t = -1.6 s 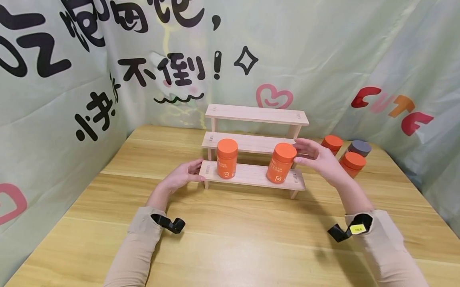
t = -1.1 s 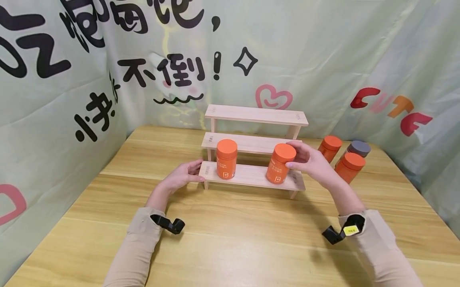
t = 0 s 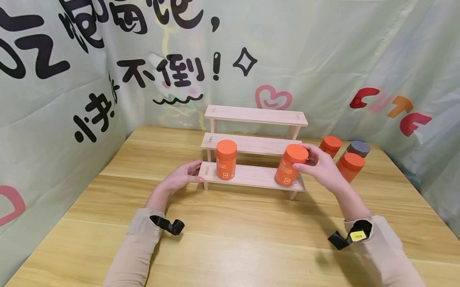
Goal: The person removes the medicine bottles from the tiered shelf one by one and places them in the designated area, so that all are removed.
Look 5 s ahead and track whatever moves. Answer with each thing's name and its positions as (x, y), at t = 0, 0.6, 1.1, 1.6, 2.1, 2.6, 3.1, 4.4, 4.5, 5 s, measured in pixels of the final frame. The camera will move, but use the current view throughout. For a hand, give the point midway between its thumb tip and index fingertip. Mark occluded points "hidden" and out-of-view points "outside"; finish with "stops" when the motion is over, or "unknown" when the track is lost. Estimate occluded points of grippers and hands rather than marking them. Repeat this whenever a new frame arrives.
orange medicine bottle: (291, 166) (318, 165) (337, 173) (341, 182) (343, 185) stops
right hand: (299, 155) (328, 157) (349, 164) (354, 175) (356, 177) (355, 177) (356, 179) (358, 153) (354, 150) (319, 143)

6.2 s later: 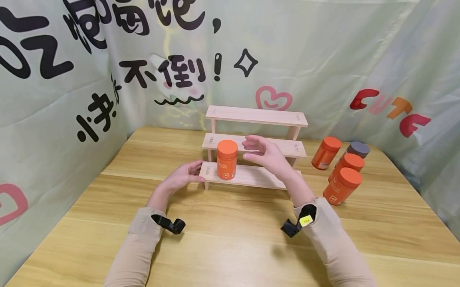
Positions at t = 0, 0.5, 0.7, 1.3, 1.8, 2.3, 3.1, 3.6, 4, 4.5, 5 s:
orange medicine bottle: (227, 160) (227, 160) (227, 160) (228, 160) (232, 164) (246, 159) (291, 150) (326, 147) (352, 146) (384, 152) (400, 170)
right hand: (248, 147) (233, 150) (231, 151) (231, 152) (235, 155) (250, 150) (298, 138) (337, 135) (365, 135) (398, 141) (416, 161)

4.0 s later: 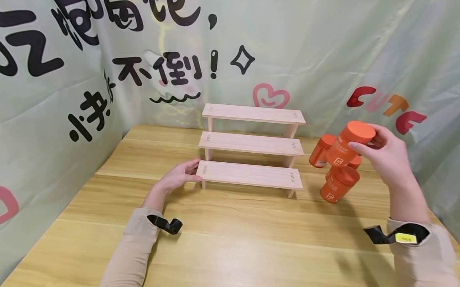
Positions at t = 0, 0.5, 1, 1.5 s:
orange medicine bottle: (350, 144) (381, 150) (397, 168) (386, 184)
right hand: (363, 134) (395, 139) (413, 159) (401, 176)

